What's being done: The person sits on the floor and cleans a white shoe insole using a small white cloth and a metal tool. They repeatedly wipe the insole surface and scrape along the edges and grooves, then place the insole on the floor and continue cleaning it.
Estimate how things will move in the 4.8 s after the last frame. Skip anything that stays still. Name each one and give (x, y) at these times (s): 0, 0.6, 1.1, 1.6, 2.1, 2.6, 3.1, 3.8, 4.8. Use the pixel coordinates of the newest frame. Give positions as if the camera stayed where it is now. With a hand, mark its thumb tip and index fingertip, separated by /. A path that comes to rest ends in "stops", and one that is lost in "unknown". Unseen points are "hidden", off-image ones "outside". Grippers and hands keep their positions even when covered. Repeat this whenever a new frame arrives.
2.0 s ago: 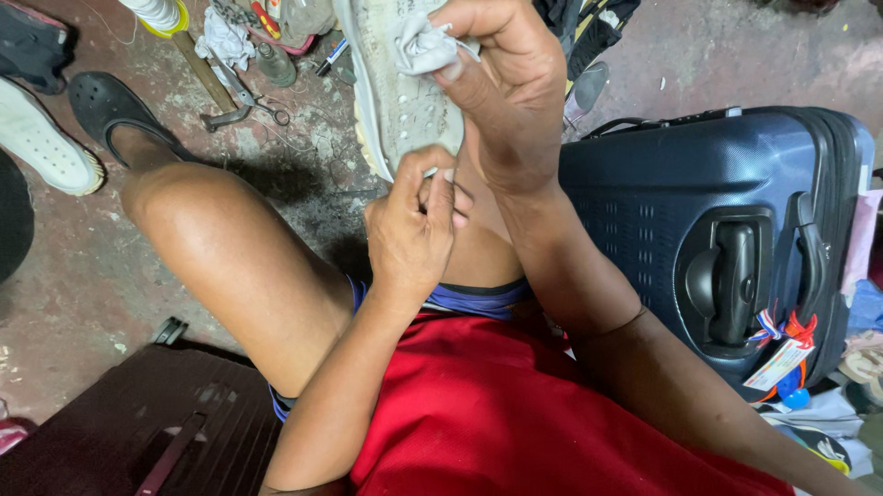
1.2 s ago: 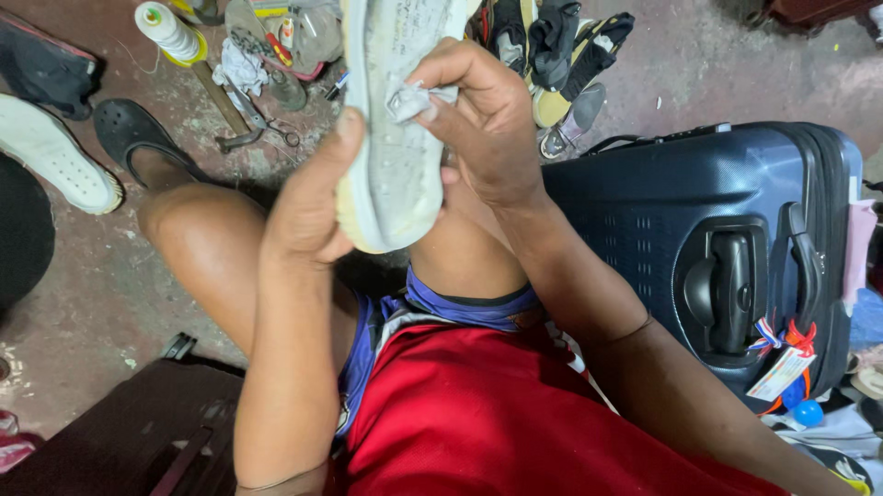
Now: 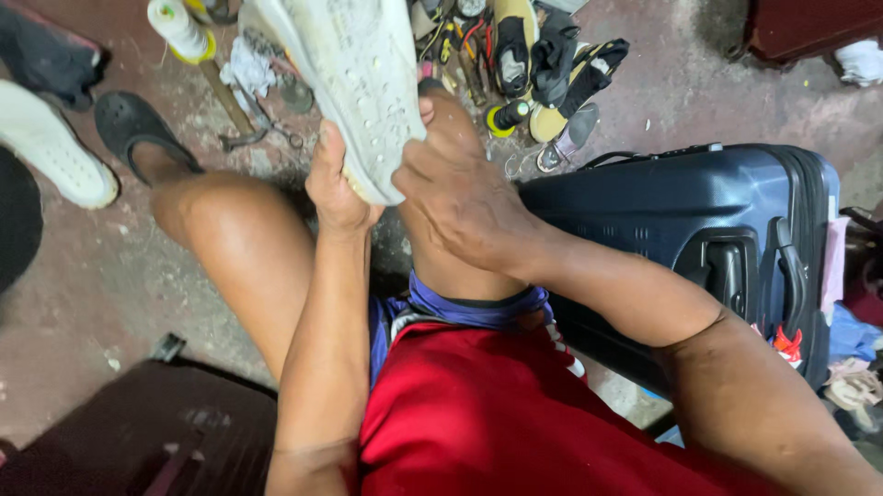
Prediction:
white shoe sole: (352, 62) (309, 65) (181, 29) (260, 40) (257, 68) (244, 35) outside (320, 7) (314, 11)
small white cloth: hidden (398, 197) (479, 6) outside outside stops
metal scraping knife: hidden hidden hidden hidden (504, 70) (503, 160) (511, 124) (477, 117) (483, 126)
left hand: (315, 127)/(383, 76) (276, 135)/(343, 62) (192, 132)/(256, 64) (229, 86)/(298, 47) (265, 56)/(310, 79) (217, 85)/(295, 55) (284, 55)/(324, 25) (319, 100)/(307, 27) (324, 100)/(295, 26)
right hand: (421, 206)/(409, 189) (415, 188)/(405, 176) (498, 15)/(498, 12) outside (505, 89)/(514, 86) (493, 158)/(515, 159) (507, 130)/(501, 127) (414, 139)/(428, 124) (419, 132)/(439, 125)

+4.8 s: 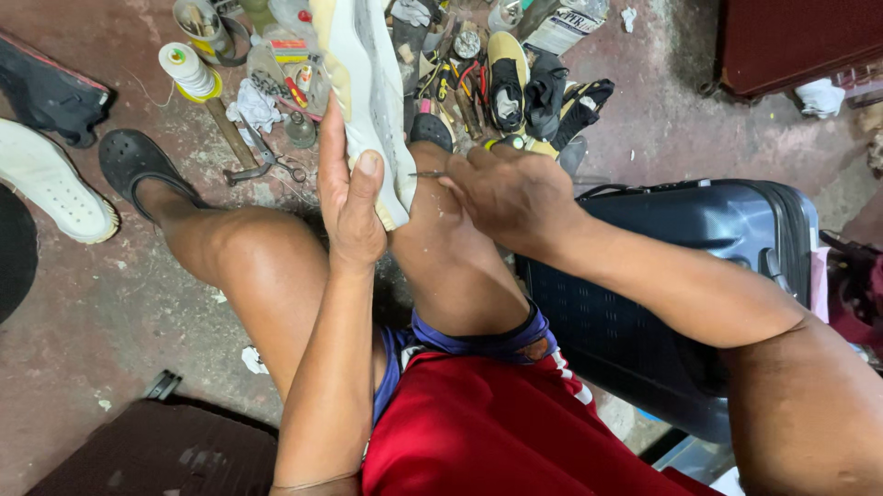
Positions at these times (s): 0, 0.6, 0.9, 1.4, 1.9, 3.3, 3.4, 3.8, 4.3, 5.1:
white shoe sole: (364, 83) (371, 87) (367, 91) (367, 93) (372, 98) (378, 99) (376, 103) (369, 99) (379, 100) (369, 91)
metal scraping knife: (505, 176) (510, 171) (509, 169) (503, 196) (506, 185) (503, 189) (507, 187) (504, 171) (513, 185) (511, 167)

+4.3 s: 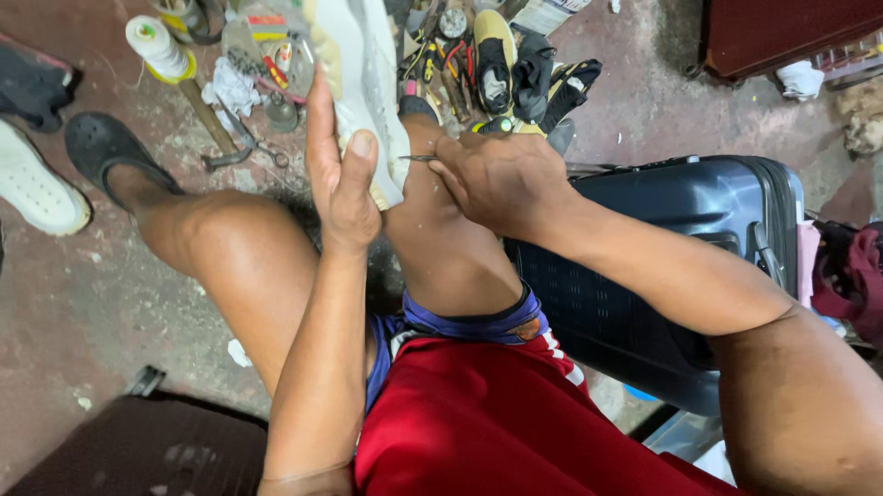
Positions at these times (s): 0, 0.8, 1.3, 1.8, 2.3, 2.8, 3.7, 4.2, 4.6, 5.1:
white shoe sole: (357, 76) (347, 67) (360, 73) (355, 74) (352, 73) (347, 67) (284, 76) (281, 77) (319, 76) (330, 80)
metal scraping knife: (499, 163) (497, 144) (498, 147) (498, 151) (497, 152) (499, 178) (507, 152) (500, 174) (494, 151) (497, 149)
left hand: (365, 139)/(325, 64) (354, 135)/(324, 65) (355, 120)/(334, 56) (351, 119)/(342, 58) (344, 118)/(329, 51) (373, 153)/(321, 64) (329, 191)/(341, 79) (329, 176)/(344, 78) (321, 136)/(338, 71) (382, 169)/(370, 94)
right hand: (433, 163)/(452, 154) (438, 152)/(456, 143) (439, 153)/(446, 141) (446, 148)/(449, 135) (441, 155)/(448, 148) (441, 174)/(453, 165) (444, 156)/(453, 150) (442, 168)/(446, 160) (440, 148)/(440, 138) (440, 153)/(440, 143)

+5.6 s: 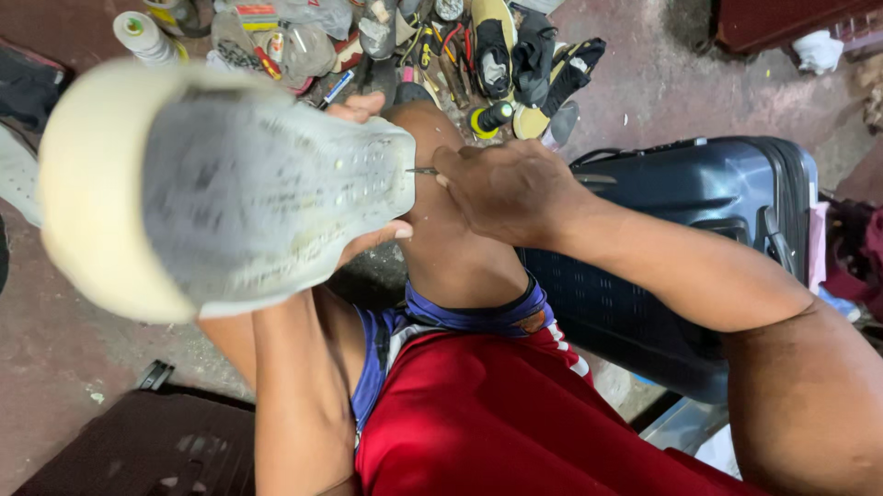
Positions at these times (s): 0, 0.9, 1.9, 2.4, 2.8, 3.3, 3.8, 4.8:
white shoe sole: (235, 190) (332, 274) (329, 275) (344, 276) (360, 283) (231, 168) (234, 121) (327, 86)
metal scraping knife: (508, 175) (524, 184) (530, 191) (534, 183) (511, 225) (494, 113) (470, 128) (503, 160)
left hand: (415, 232)/(357, 119) (428, 201)/(379, 136) (438, 207)/(380, 140) (428, 197)/(385, 136) (411, 190)/(388, 143) (442, 218)/(385, 128) (435, 208)/(407, 152) (377, 188)/(366, 114)
right hand: (451, 180)/(456, 166) (466, 188)/(465, 178) (464, 192)/(465, 179) (464, 186)/(466, 170) (464, 226)/(459, 204) (454, 133)/(471, 116) (455, 150)/(458, 132) (439, 174)/(458, 167)

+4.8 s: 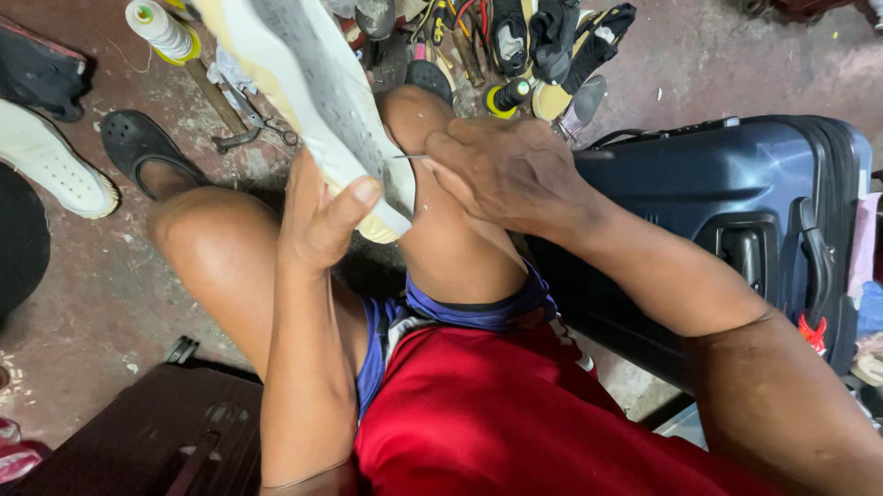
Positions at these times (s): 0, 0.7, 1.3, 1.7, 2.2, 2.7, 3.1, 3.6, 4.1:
white shoe sole: (315, 90) (316, 90) (312, 93) (302, 92) (312, 89) (307, 79) stops
metal scraping knife: (499, 156) (499, 135) (459, 90) (476, 117) (472, 123) (472, 141) stops
left hand: (364, 191)/(361, 113) (346, 195)/(367, 123) (280, 144)/(341, 111) (267, 128)/(341, 95) (285, 132)/(344, 94) (289, 139)/(342, 96) (290, 140)/(345, 92) (299, 148)/(348, 94) (303, 152)/(364, 103)
right hand: (435, 172)/(452, 164) (443, 143)/(455, 134) (382, 107)/(407, 95) (400, 133)/(417, 122) (408, 117)/(433, 121) (406, 121)/(400, 101) (397, 129)/(414, 123) stops

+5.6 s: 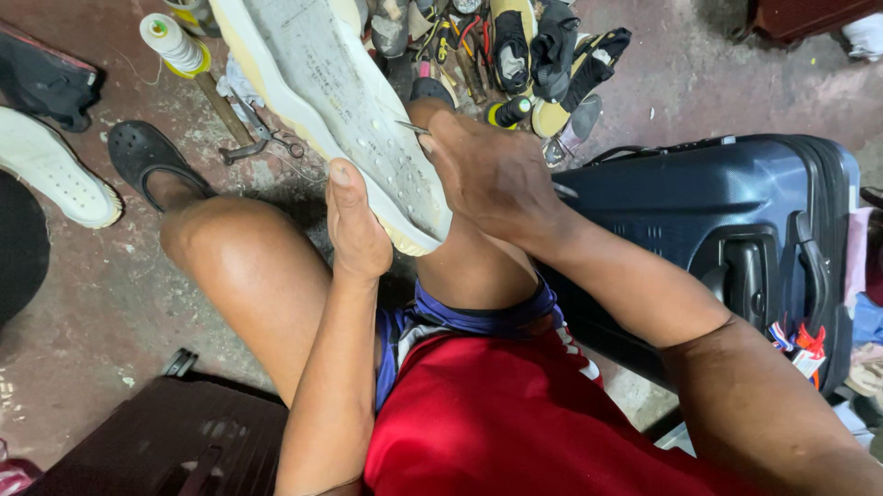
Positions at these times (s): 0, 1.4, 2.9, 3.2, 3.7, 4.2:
white shoe sole: (328, 91) (317, 86) (319, 85) (318, 84) (322, 88) (352, 97)
metal scraping knife: (486, 157) (488, 145) (489, 144) (488, 150) (494, 151) (503, 137)
left hand: (330, 175)/(382, 125) (325, 174)/(370, 119) (314, 163)/(368, 111) (314, 163)/(365, 110) (315, 164)/(364, 112) (324, 162)/(383, 115)

